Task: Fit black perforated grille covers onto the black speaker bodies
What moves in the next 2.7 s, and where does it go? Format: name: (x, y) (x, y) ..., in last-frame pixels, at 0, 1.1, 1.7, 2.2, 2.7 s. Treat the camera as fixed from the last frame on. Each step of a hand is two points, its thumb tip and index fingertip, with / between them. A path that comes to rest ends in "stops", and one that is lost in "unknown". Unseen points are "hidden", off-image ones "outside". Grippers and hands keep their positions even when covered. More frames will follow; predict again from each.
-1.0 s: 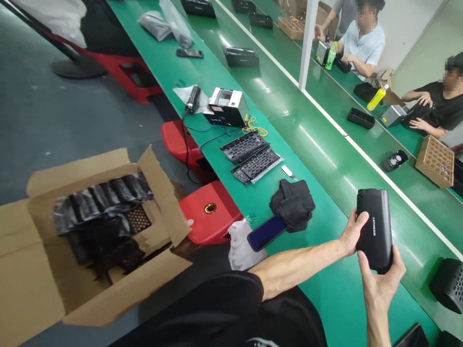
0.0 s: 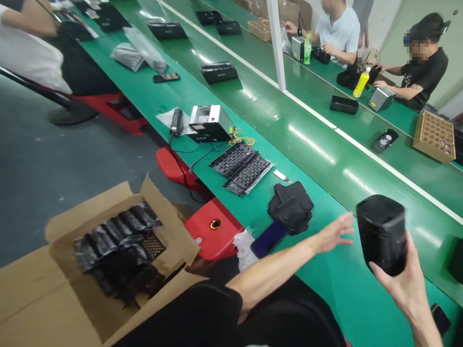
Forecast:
black speaker body: (381, 234) (364, 256) (351, 250) (355, 240) (401, 209)
left hand: (354, 227)/(364, 221) (343, 239)/(345, 218) (346, 230)/(341, 216) (353, 216)/(346, 208) (337, 222)/(325, 221)
right hand: (372, 257)/(402, 231) (377, 273)/(384, 257) (366, 271)/(372, 255) (367, 261)/(373, 248) (402, 220)/(397, 221)

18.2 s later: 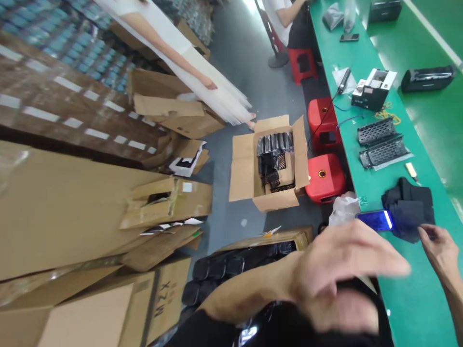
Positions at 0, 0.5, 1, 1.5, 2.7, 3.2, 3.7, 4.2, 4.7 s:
right hand: (418, 231)/(419, 231) (408, 219)/(406, 219) (409, 193)/(407, 194) (408, 218)/(403, 219) (408, 196)/(404, 201) (407, 211)/(405, 209) (417, 228)/(407, 224) (409, 221)/(405, 222) (407, 219)/(404, 220)

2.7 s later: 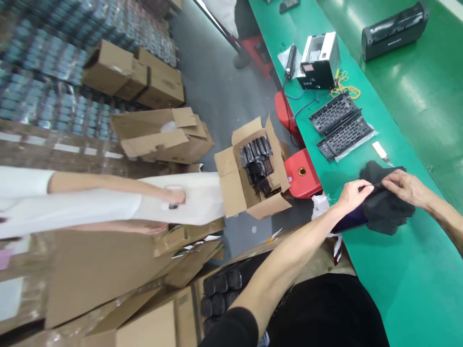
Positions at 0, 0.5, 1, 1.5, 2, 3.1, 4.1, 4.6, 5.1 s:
black perforated grille cover: (347, 135) (347, 135) (347, 135) (347, 135) (347, 135) (347, 135) (360, 164) (409, 272) (409, 272)
clear plastic sleeve: (351, 141) (351, 141) (351, 141) (351, 141) (351, 141) (351, 141) (351, 141) (351, 141) (350, 131)
left hand: (373, 189)/(375, 191) (374, 187)/(369, 195) (371, 177)/(368, 184) (379, 208)/(375, 205) (383, 216)/(378, 208) (352, 198)/(355, 197) (363, 166)/(361, 158) (361, 177)/(359, 170) (339, 144)/(340, 146)
right hand: (384, 183)/(384, 188) (387, 199)/(387, 195) (400, 216)/(390, 213) (391, 210)/(388, 211) (389, 207)/(387, 208) (397, 204)/(400, 199) unknown

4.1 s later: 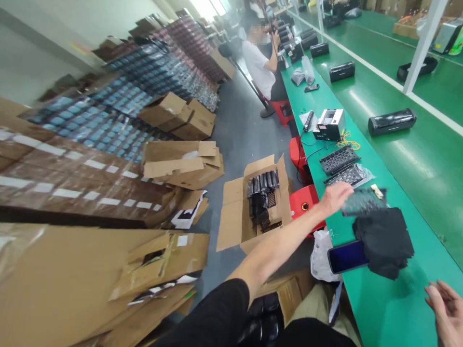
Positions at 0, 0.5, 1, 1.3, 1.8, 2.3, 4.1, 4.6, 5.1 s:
black perforated grille cover: (364, 201) (424, 327) stops
pair of black perforated grille covers: (348, 177) (348, 177) (354, 177) (349, 184) (345, 187) (346, 205) (348, 191) stops
clear plastic sleeve: (354, 177) (354, 177) (354, 175) (347, 182) (343, 180) (310, 186) hidden hidden hidden
left hand: (366, 204)/(365, 197) (366, 215)/(364, 208) (346, 185)/(347, 186) (340, 177)/(337, 182) (329, 189)/(329, 189) (320, 199)/(326, 197) (319, 259)/(327, 248) (317, 254)/(322, 242) (348, 252)/(354, 246)

